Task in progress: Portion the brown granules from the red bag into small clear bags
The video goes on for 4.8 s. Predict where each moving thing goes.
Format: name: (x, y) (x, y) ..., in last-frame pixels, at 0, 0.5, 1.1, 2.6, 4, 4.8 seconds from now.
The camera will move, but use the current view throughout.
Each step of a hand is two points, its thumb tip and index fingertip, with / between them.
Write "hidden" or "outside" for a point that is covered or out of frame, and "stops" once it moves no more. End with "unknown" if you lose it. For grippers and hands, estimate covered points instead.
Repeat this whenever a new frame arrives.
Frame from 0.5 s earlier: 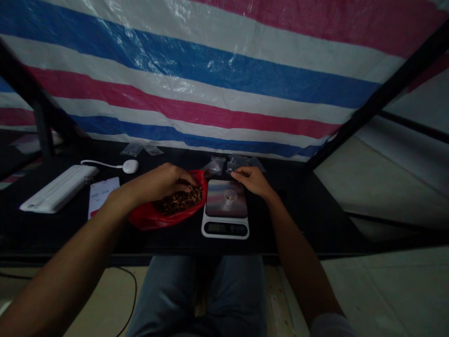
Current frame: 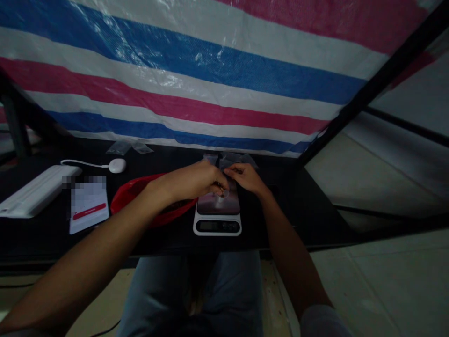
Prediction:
left hand: (224, 191)/(230, 199) (224, 193)/(228, 202) (228, 186)/(240, 192) (183, 194)/(190, 199) (224, 193)/(237, 198) (176, 195)/(180, 196)

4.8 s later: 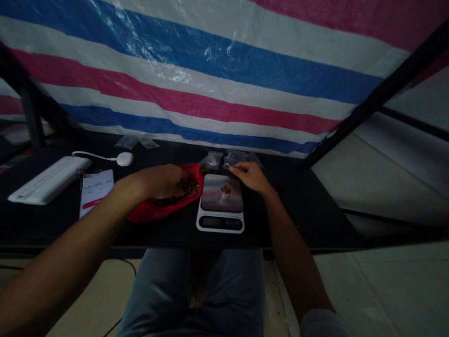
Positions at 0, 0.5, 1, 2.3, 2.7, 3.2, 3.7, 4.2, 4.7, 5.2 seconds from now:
left hand: (181, 190)/(184, 191) (181, 181)/(188, 185) (227, 188)/(235, 197) (188, 190)/(193, 193) (188, 185)/(193, 186) (226, 185)/(231, 194) (224, 187)/(237, 192) (222, 180)/(234, 182) (219, 183)/(225, 189) (222, 178)/(231, 178)
right hand: (229, 168)/(230, 174) (229, 168)/(230, 175) (230, 168)/(230, 174) (247, 218)/(242, 216) (229, 185)/(225, 188) (232, 165)/(229, 168) (235, 168)/(231, 170) (260, 204)/(255, 199) (238, 189)/(233, 189) (237, 186)/(234, 185)

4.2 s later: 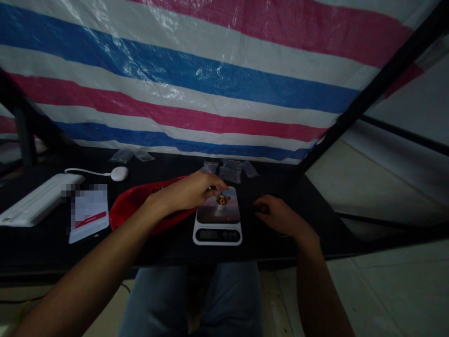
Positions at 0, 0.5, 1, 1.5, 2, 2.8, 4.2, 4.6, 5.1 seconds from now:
small clear zip bag: (208, 168) (208, 168) (208, 168) (208, 168) (208, 168) (208, 168) (206, 171) (187, 158) (198, 192)
left hand: (217, 191)/(229, 193) (215, 194)/(221, 200) (217, 188)/(226, 188) (216, 189)/(220, 188) (204, 211)/(208, 211) (214, 202)/(221, 198) (209, 178)/(209, 170) (195, 152)/(192, 145) (208, 199)/(210, 174)
right hand: (256, 212)/(251, 207) (234, 198)/(229, 199) (233, 196)/(229, 195) (225, 197)/(223, 196) (229, 215)/(227, 213) (229, 193)/(224, 195) (224, 193)/(221, 196) (231, 199)/(228, 198) (222, 210)/(221, 196)

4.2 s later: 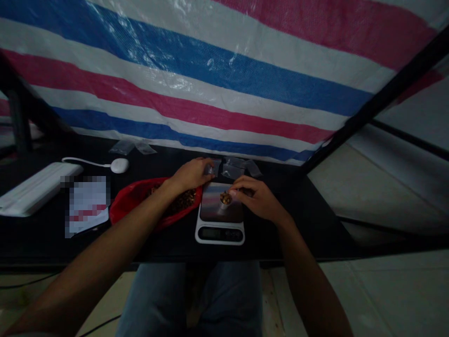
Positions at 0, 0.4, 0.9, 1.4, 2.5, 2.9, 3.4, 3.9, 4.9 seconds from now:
small clear plastic cup: (225, 200) (225, 200) (226, 201) (226, 192) (212, 177) (212, 178) (219, 193) (217, 201) (217, 201)
small clear zip bag: (211, 168) (195, 154) (204, 190) (207, 193) (197, 183) (197, 182) (185, 178) (192, 180) (194, 175)
left hand: (213, 175)/(213, 167) (202, 148)/(198, 141) (214, 198)/(216, 172) (218, 205)/(220, 175) (218, 194)/(213, 161) (220, 194)/(206, 158) (204, 186)/(198, 157) (210, 185)/(199, 158) (198, 166)/(197, 171)
right hand: (230, 192)/(227, 195) (236, 198)/(233, 197) (226, 210)/(225, 195) (226, 198)/(225, 186) (212, 184)/(207, 174) (213, 185)/(205, 173) (223, 199)/(219, 188) (214, 179)/(212, 182) (215, 173)/(213, 174)

